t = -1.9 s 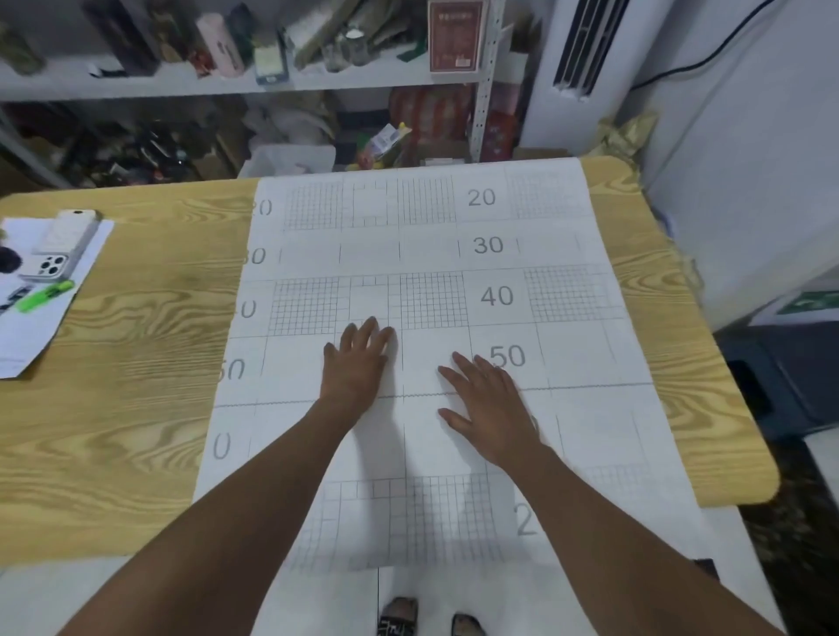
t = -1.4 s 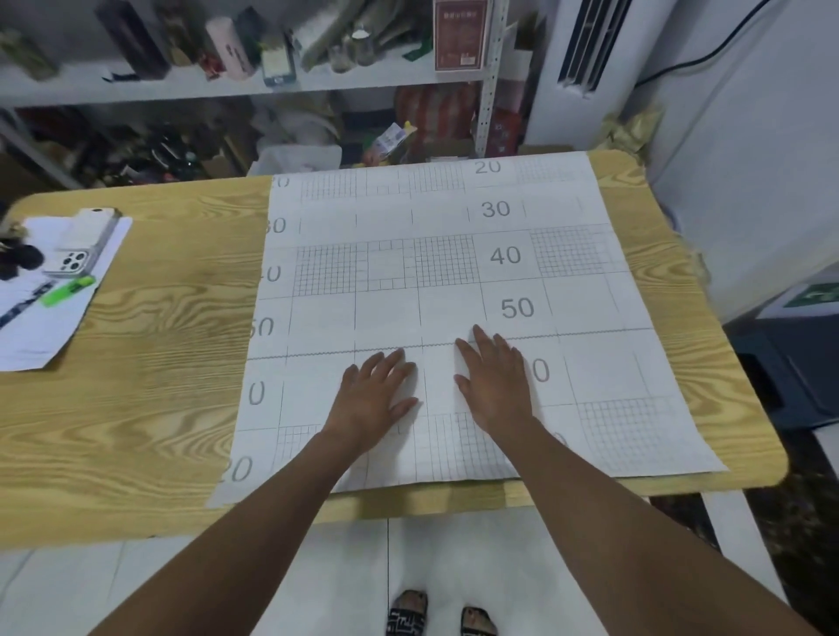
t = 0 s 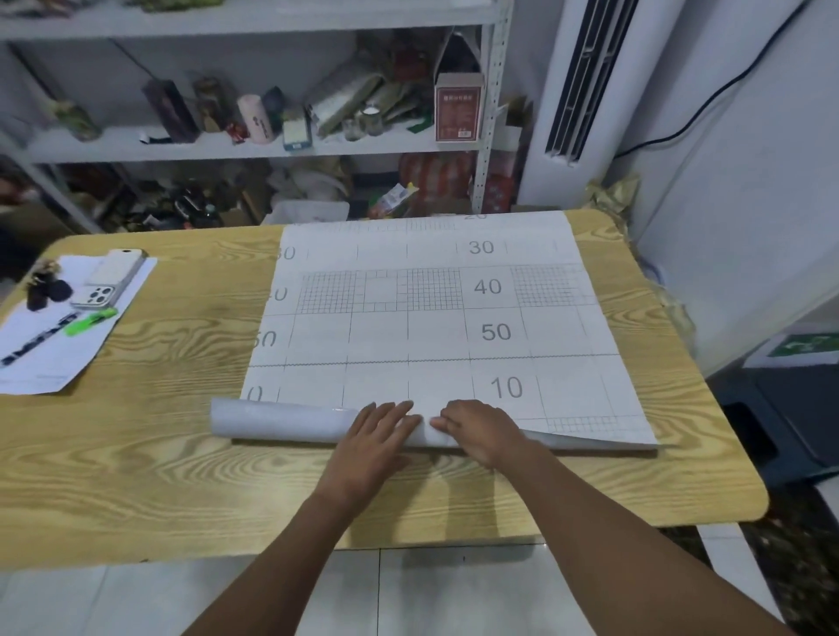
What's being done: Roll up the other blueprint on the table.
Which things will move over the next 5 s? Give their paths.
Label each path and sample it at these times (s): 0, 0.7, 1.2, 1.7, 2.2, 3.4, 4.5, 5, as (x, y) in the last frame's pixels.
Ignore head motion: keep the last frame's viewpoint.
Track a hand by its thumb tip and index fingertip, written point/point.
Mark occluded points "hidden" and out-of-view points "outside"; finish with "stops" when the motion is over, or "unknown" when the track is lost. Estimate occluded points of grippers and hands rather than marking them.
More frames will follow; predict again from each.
left hand: (402, 464)/(413, 421) (374, 435)/(390, 423) (381, 438)/(396, 434) (390, 433)/(393, 444) (397, 452)/(397, 438) (396, 440)/(395, 432) (385, 445)/(392, 439) (374, 446)/(382, 441)
right hand: (432, 415)/(451, 433) (442, 463)/(449, 426) (450, 444)/(450, 434) (459, 434)/(458, 438) (458, 430)/(458, 445) (446, 438)/(448, 427) (450, 442)/(456, 434) (446, 450)/(453, 434)

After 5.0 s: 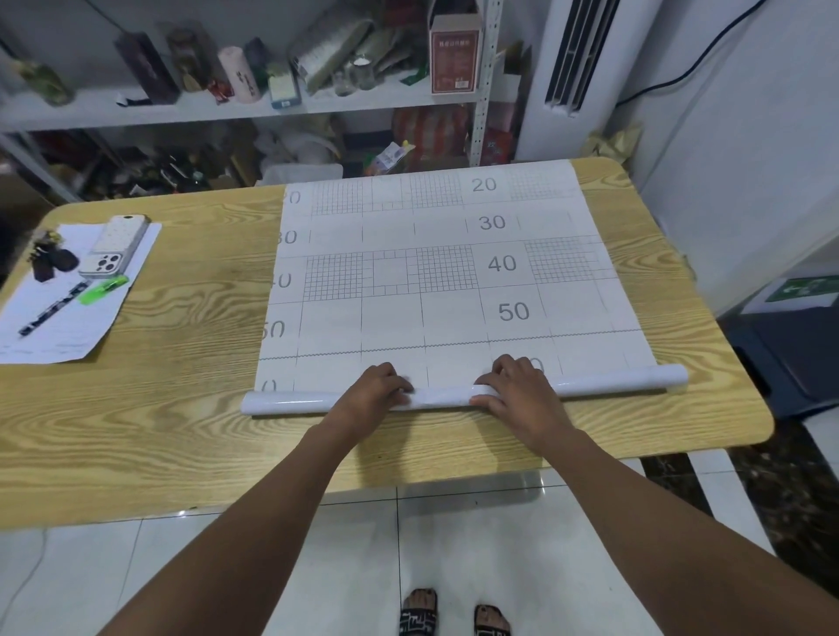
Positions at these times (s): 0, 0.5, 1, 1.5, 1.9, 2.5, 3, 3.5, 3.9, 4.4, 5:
left hand: (401, 394)/(408, 389) (400, 382)/(403, 382) (405, 411)/(406, 385) (399, 417)/(397, 406) (394, 400)/(398, 392) (397, 385)/(397, 366) (394, 404)/(403, 371) (381, 438)/(395, 400) (388, 406)/(399, 381) (387, 402)/(394, 374) (369, 399)/(383, 381)
right hand: (472, 394)/(476, 380) (470, 395)/(477, 376) (472, 390)/(478, 376) (473, 386)/(481, 381) (466, 402)/(478, 376) (473, 399)/(478, 363) (475, 392)/(485, 371) (478, 386)/(483, 374) (474, 390)/(478, 377) (470, 408)/(480, 372) (479, 410)/(475, 381)

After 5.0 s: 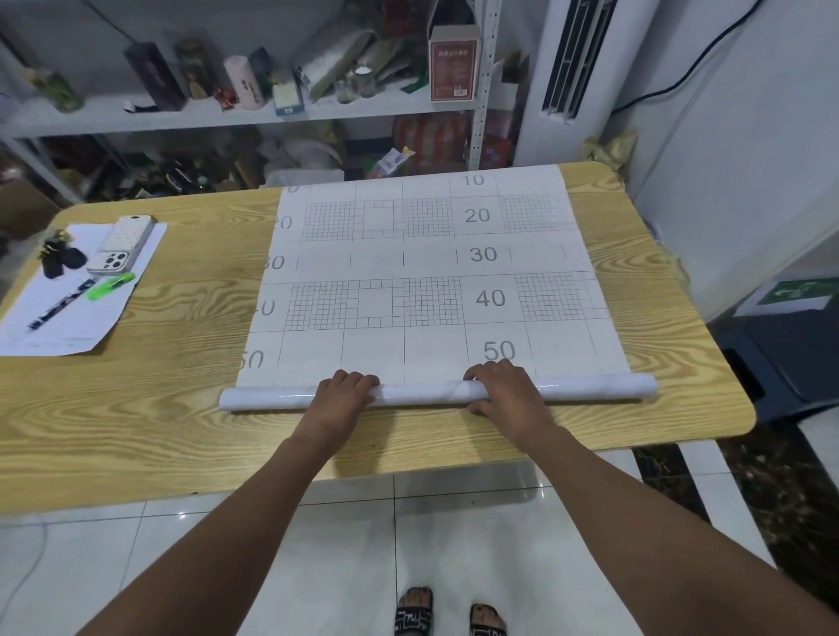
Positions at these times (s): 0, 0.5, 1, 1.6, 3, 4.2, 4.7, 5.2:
left hand: (365, 390)/(378, 374) (351, 426)/(370, 383) (342, 436)/(368, 391) (348, 393)/(372, 366) (364, 412)/(383, 388) (362, 412)/(369, 383) (354, 404)/(371, 380) (361, 414)/(373, 375)
right hand: (470, 401)/(466, 373) (471, 402)/(468, 377) (468, 398)/(470, 383) (464, 399)/(471, 374) (469, 402)/(471, 386) (462, 422)/(475, 382) (464, 412)/(477, 387) (466, 399)/(475, 381)

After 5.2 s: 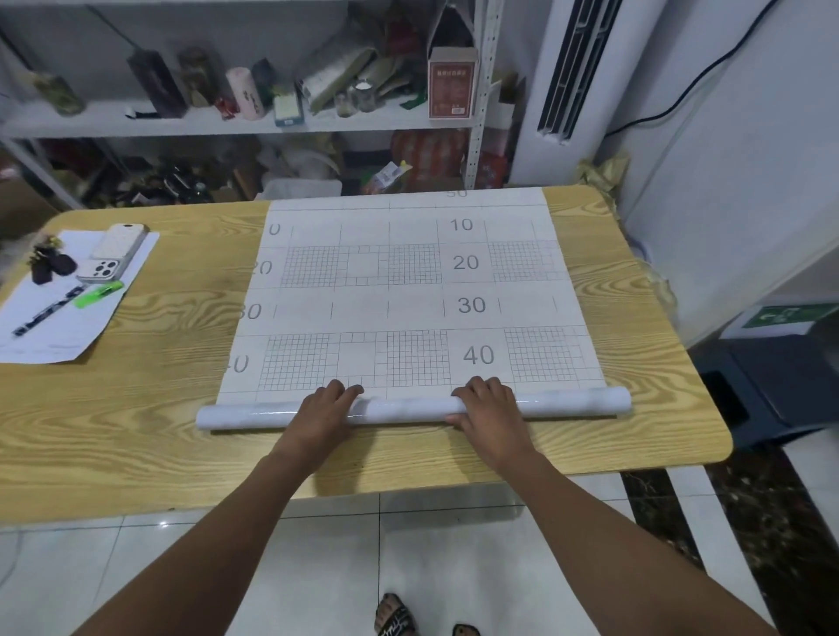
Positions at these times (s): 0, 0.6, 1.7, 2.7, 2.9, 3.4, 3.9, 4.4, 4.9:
left hand: (344, 431)/(357, 393) (321, 443)/(349, 401) (343, 410)/(351, 383) (334, 429)/(352, 394) (336, 425)/(351, 391) (346, 430)/(350, 405) (341, 423)/(346, 391) (334, 414)/(342, 391) (328, 451)/(334, 410)
right hand: (448, 419)/(458, 401) (446, 407)/(452, 378) (438, 420)/(446, 378) (439, 412)/(445, 393) (441, 413)/(447, 396) (433, 427)/(453, 397) (431, 429)/(449, 403) (431, 439)/(446, 395) (430, 427)/(446, 404)

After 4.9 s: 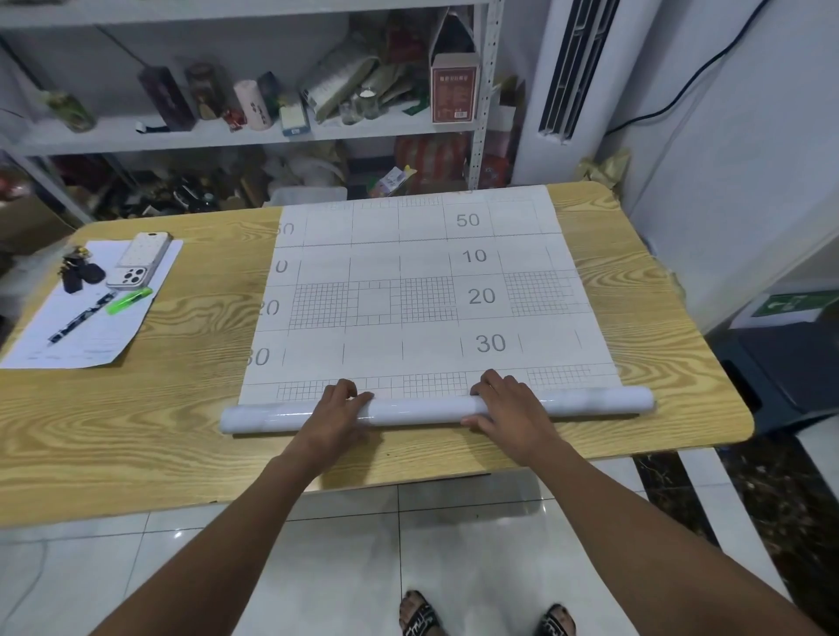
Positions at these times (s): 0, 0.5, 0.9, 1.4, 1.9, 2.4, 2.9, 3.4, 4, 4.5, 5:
left hand: (361, 442)/(364, 403) (358, 425)/(365, 385) (365, 429)/(359, 405) (360, 419)/(361, 389) (358, 402)/(359, 388) (358, 402)/(359, 383) (369, 432)/(361, 374) (348, 429)/(357, 384) (364, 421)/(358, 382) (351, 423)/(353, 399) (357, 405)/(356, 378)
right hand: (460, 415)/(473, 393) (463, 408)/(471, 388) (459, 410)/(466, 387) (450, 414)/(463, 392) (446, 412)/(465, 392) (449, 408)/(462, 382) (449, 399)/(459, 383) (449, 395)/(460, 382) (445, 409)/(464, 378) (447, 415)/(463, 379) (446, 420)/(461, 380)

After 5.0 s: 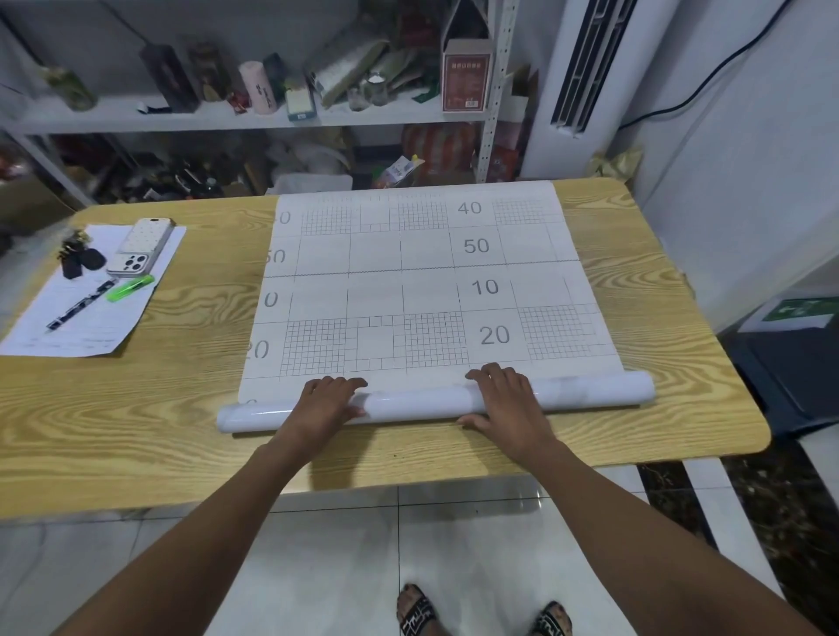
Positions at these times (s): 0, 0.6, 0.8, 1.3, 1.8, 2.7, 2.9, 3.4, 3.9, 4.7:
left hand: (364, 404)/(363, 375) (360, 435)/(363, 384) (351, 434)/(365, 386) (356, 436)/(366, 390) (354, 431)/(361, 395) (355, 415)/(356, 396) (355, 410)/(359, 391) (352, 418)/(353, 407) (369, 443)/(368, 394) (367, 413)/(368, 386)
right hand: (456, 422)/(472, 381) (461, 410)/(475, 386) (462, 405)/(475, 388) (462, 394)/(472, 383) (463, 399)/(475, 384) (461, 412)/(478, 393) (460, 419)/(478, 394) (463, 429)/(478, 396) (464, 413)/(477, 387) (460, 411)/(478, 381)

